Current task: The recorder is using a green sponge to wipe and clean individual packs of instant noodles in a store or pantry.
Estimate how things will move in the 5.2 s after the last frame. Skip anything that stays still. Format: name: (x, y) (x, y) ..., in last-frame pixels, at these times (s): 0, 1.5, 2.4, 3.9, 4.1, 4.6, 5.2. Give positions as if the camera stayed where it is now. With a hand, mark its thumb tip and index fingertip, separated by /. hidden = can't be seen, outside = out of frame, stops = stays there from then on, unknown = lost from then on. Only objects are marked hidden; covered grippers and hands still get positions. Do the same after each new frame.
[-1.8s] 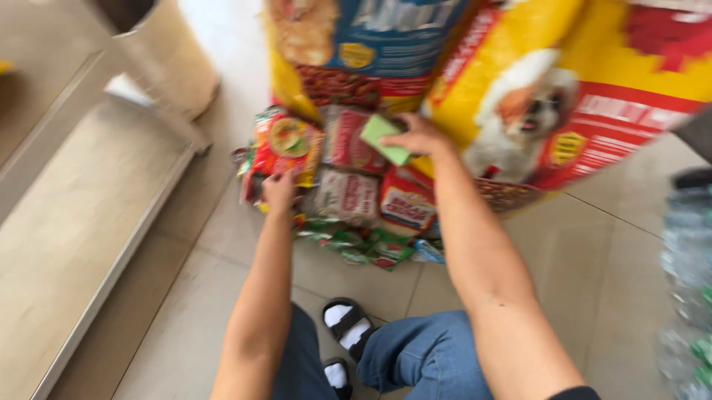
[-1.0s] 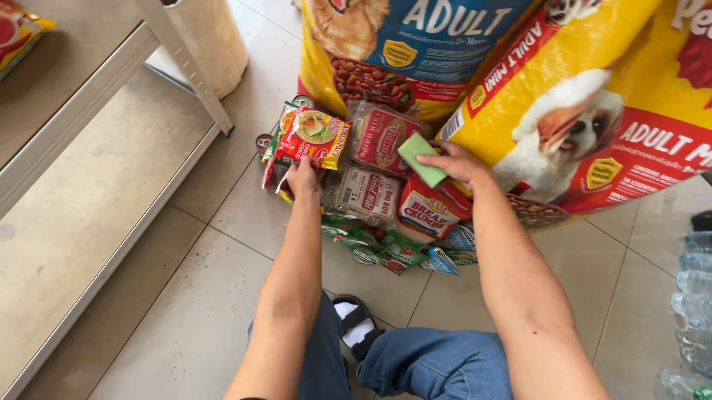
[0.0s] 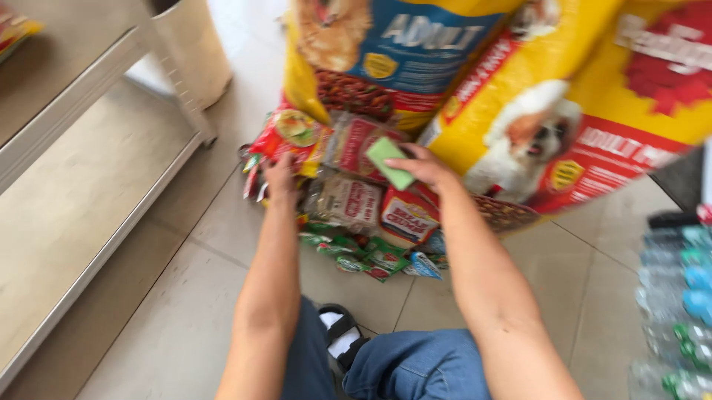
green sponge: (390, 162) (87, 201) (14, 221) hidden hidden hidden outside
red and yellow chicken noodle pack: (289, 139) (19, 283) outside outside outside outside outside
left hand: (293, 154)/(282, 151) outside outside outside outside outside outside
right hand: (385, 165)/(397, 149) (73, 207)/(55, 180) (5, 230)/outside unknown

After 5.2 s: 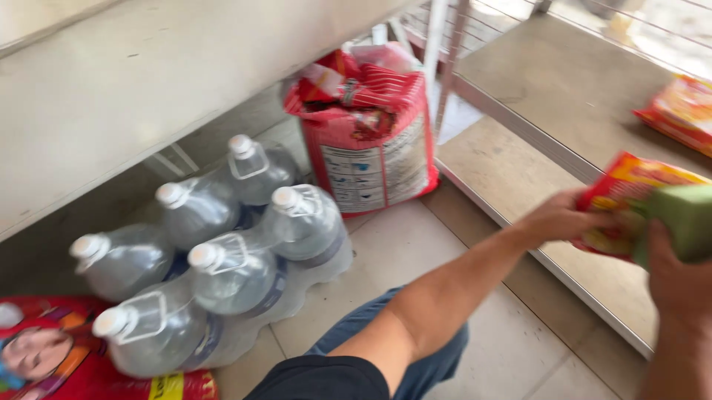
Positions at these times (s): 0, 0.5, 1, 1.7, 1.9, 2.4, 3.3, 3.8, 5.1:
green sponge: (679, 222) (706, 218) outside (700, 209) outside (706, 226) outside outside (710, 253)
red and yellow chicken noodle pack: (625, 207) (623, 212) (640, 222) (615, 210) (614, 217) (626, 219) (653, 239) (644, 237) (659, 208)
left hand: (617, 223)/(615, 208) (613, 225)/(614, 217) (628, 232)/(627, 221) (617, 233)/(615, 209) (612, 234)/(611, 213) (631, 242)/(629, 219) (659, 257)/(658, 240) (647, 230)/(653, 238) (630, 237)/(623, 217)
right hand: (663, 223)/(691, 224) (672, 220)/outside (700, 227)/outside (656, 212)/outside (668, 216)/outside (660, 226)/outside (695, 248)/outside (672, 235)/outside (655, 269)/outside

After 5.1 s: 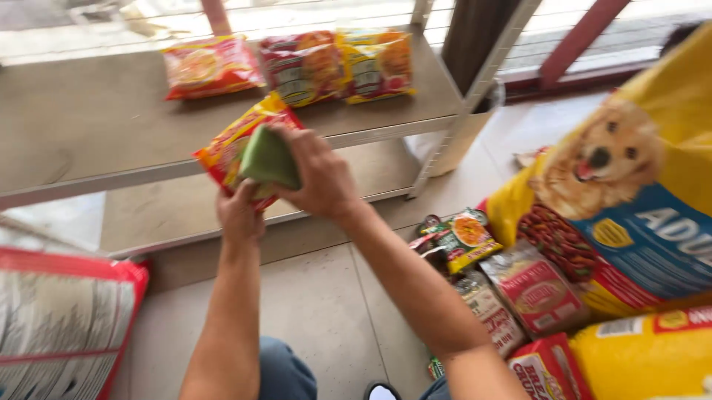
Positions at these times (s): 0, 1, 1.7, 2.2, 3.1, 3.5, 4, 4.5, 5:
green sponge: (270, 158) (310, 123) (321, 118) (298, 127) (253, 171) (308, 135) (256, 179) (322, 134) (312, 141)
red and yellow chicken noodle pack: (239, 147) (268, 158) (276, 162) (267, 166) (243, 137) (248, 144) (234, 136) (252, 147) (247, 153)
left hand: (253, 178)/(236, 169) (268, 186)/(261, 167) (269, 189)/(260, 168) (267, 185)/(258, 167) (232, 171)/(234, 166) (233, 166)/(233, 160) (222, 167)/(218, 163) (239, 169)/(240, 156) (220, 168)/(224, 161)
right hand: (272, 191)/(277, 124) (303, 142)/(330, 97) (311, 132)/(342, 91) (290, 144)/(314, 96) (248, 197)/(265, 143) (297, 153)/(325, 111) (258, 202)/(259, 151) (310, 144)/(339, 111) (303, 141)/(332, 119)

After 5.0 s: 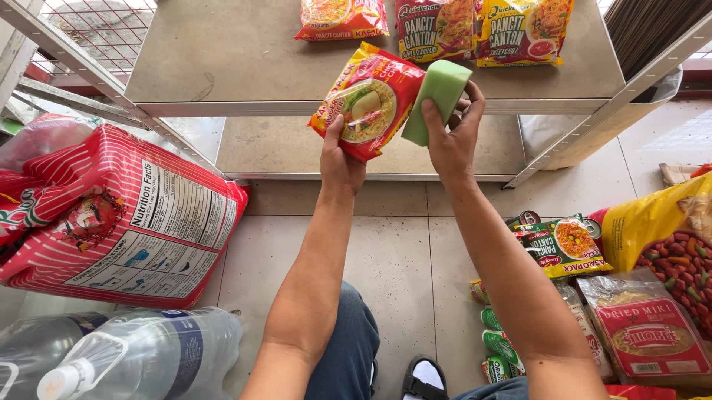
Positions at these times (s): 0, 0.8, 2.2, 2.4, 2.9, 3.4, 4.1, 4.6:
green sponge: (436, 101) (449, 106) (419, 112) (428, 104) (418, 104) (455, 93) (439, 104) (401, 117)
red and yellow chicken noodle pack: (366, 103) (385, 111) (378, 139) (388, 137) (395, 152) (393, 138) (383, 136) (351, 115)
left hand: (340, 113)/(342, 107) (363, 133)/(355, 120) (373, 152)/(382, 136) (369, 127)/(382, 124) (397, 150)/(382, 110) (384, 142)/(368, 112) (368, 128)/(350, 105) (341, 118)/(349, 114)
right hand: (427, 100)/(465, 81) (457, 99)/(455, 96) (407, 120)/(440, 84) (412, 117)/(455, 74) (407, 123)/(443, 75) (435, 109)/(485, 63) (425, 122)/(464, 72) (389, 141)/(416, 84)

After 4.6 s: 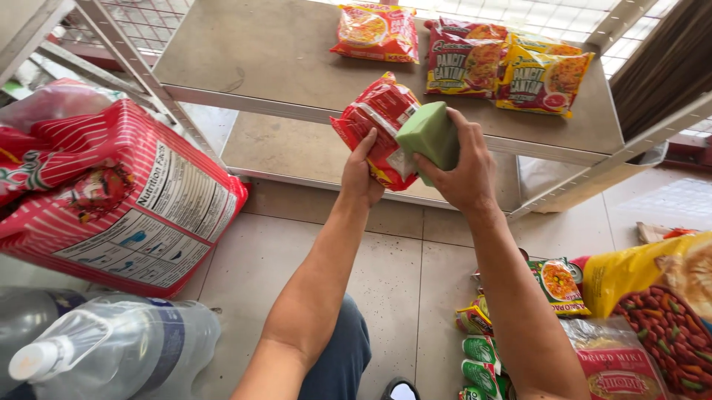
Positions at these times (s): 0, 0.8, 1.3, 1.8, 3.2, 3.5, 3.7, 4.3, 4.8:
green sponge: (428, 138) (453, 145) (458, 125) (404, 157) (393, 167) (399, 175) (432, 136) (444, 136) (467, 128)
red and yellow chicken noodle pack: (379, 129) (405, 153) (401, 139) (394, 121) (385, 116) (366, 121) (363, 124) (368, 116) (393, 120)
left hand: (370, 130)/(377, 128) (392, 145)/(392, 134) (384, 141)/(389, 124) (374, 125)/(373, 117) (361, 120)/(360, 117) (328, 119)/(337, 116) (360, 125)/(357, 115) (362, 124)/(365, 111) (389, 144)/(387, 126)
right hand: (413, 159)/(448, 110) (439, 169)/(457, 113) (454, 154)/(476, 98) (413, 187)/(407, 132) (407, 189)/(396, 145) (422, 190)/(401, 157) (435, 157)/(449, 118) (434, 168)/(464, 119) (456, 139)/(491, 107)

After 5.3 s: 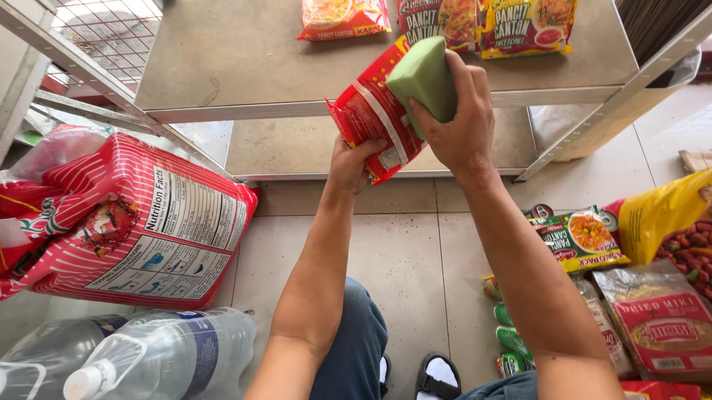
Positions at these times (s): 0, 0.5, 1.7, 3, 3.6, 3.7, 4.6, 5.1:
green sponge: (423, 83) (435, 87) (575, 66) (685, 176) outside outside outside (586, 139)
red and yellow chicken noodle pack: (378, 114) (375, 115) (348, 16) hidden hidden hidden hidden (383, 27)
green and yellow pancit canton pack: (578, 239) (578, 239) (578, 239) (578, 239) (619, 243) (604, 240) (621, 232) (564, 144)
left hand: (379, 144)/(372, 121) (373, 138)/(369, 118) (354, 35)/(364, 17) (531, 218)/(541, 193) (598, 272)/(562, 264) (585, 267)/(553, 260) (602, 233)/(589, 230) (500, 151)/(509, 142)
right hand: (417, 102)/(446, 53) (423, 106)/(461, 56) (557, 78)/(613, 39) (678, 162)/(700, 160) outside outside outside (590, 130)/(602, 123)

